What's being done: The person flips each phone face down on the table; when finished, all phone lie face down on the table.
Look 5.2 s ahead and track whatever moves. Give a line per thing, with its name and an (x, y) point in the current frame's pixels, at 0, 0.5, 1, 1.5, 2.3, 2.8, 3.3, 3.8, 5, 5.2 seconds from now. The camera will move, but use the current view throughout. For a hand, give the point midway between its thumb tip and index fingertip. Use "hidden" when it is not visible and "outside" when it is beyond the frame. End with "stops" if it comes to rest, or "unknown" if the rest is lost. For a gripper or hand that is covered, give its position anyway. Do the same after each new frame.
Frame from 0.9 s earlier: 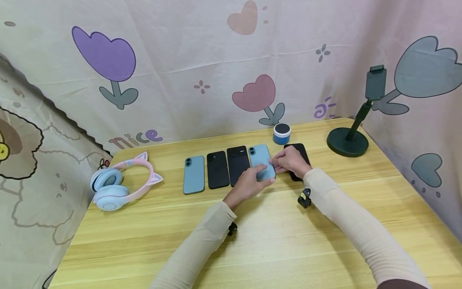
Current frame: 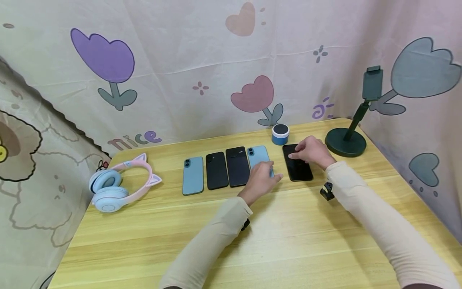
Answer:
black phone: (297, 162) (297, 162) (297, 162) (294, 162) (289, 163) (287, 162) (284, 161) stops
left hand: (274, 169) (279, 174) (284, 182) (287, 177) (283, 169) (280, 165) (278, 163) (279, 161) (285, 168) (286, 170)
right hand: (290, 154) (305, 155) (300, 159) (295, 158) (290, 158) (285, 156) (282, 156) (278, 156) (279, 152) (282, 152)

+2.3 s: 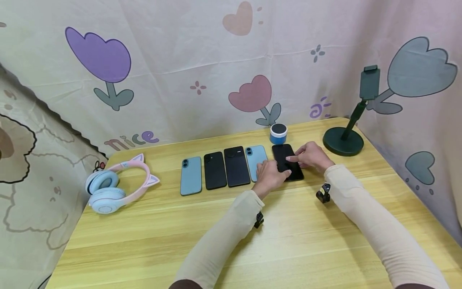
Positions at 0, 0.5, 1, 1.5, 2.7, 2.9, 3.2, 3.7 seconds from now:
right hand: (288, 157) (283, 156) (280, 156) (276, 155) (277, 152) (280, 151) (284, 153) (286, 159)

